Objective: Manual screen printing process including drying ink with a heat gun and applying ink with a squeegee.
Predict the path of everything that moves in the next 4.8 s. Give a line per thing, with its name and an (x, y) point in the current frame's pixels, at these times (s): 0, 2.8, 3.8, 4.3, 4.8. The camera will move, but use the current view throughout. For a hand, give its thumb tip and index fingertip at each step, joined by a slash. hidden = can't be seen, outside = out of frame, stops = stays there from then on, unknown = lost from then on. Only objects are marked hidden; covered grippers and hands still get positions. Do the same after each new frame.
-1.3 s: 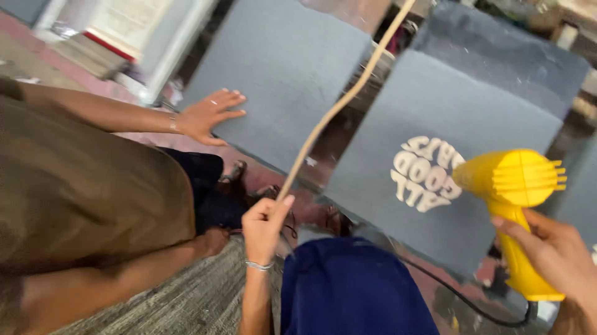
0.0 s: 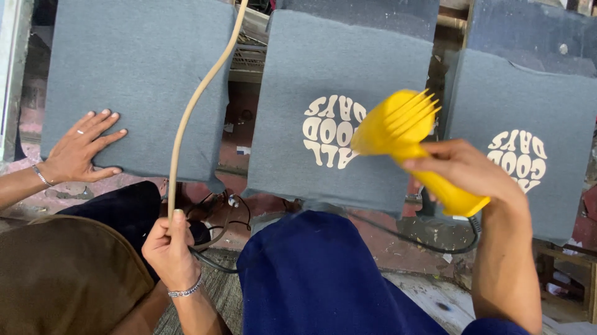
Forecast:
yellow heat gun: (401, 132) hidden hidden outside outside
beige power cable: (191, 104) (596, 178) outside outside outside
left hand: (177, 211)/(187, 235) (591, 308)/(570, 322) outside outside outside

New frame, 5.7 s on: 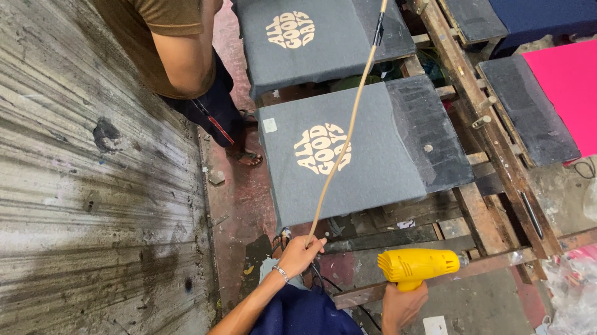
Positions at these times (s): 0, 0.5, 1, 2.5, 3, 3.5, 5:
yellow heat gun: (416, 265) (414, 264) (414, 264) (412, 267) (412, 266) (413, 266) (426, 276)
beige power cable: (353, 126) (352, 127) (353, 123) hidden (355, 143) (344, 137) (346, 119)
right hand: (393, 286)/(421, 282) (391, 284)/(418, 282) (393, 283)/(419, 282) (395, 286)/(419, 282) (394, 285)/(417, 282) (396, 285)/(417, 282) (399, 281)/(421, 296)

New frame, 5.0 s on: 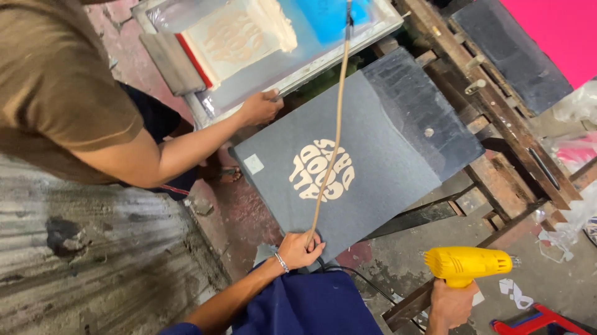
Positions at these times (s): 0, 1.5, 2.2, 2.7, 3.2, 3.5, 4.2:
yellow heat gun: (465, 263) (465, 263) (466, 265) (466, 264) (465, 264) (467, 269) (536, 302)
beige power cable: (338, 130) (364, 126) (332, 195) (337, 190) (342, 177) (374, 163) (419, 179)
left hand: (323, 244)/(316, 244) (338, 243)/(328, 248) (329, 238)/(325, 247) (332, 228)/(325, 244) (334, 235)/(328, 251) (360, 289)/(348, 306) (513, 303)/(504, 312)
right hand: (441, 277)/(466, 285) (441, 281)/(464, 285) (441, 278)/(465, 284) (441, 278)/(466, 284) (442, 279)/(463, 282) (448, 284)/(466, 287) (524, 313)/(531, 313)

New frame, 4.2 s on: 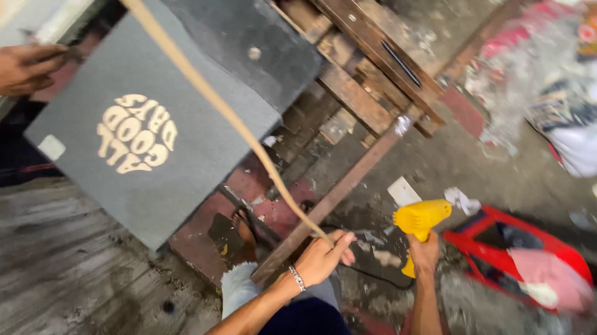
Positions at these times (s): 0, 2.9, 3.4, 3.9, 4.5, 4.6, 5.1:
beige power cable: (233, 121) hidden hidden (318, 10) (309, 15) (308, 11) (320, 6)
left hand: (348, 236)/(353, 245) (103, 193)/(125, 191) (102, 192)/(126, 196) (96, 192)/(120, 190) (103, 189)/(127, 193) (103, 189)/(126, 188) (106, 187)/(129, 192)

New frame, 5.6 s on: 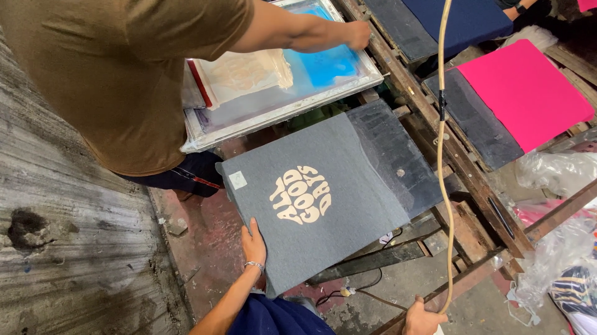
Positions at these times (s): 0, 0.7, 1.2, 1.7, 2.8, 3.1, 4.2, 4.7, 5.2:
beige power cable: (439, 158) (446, 162) (446, 154) stops

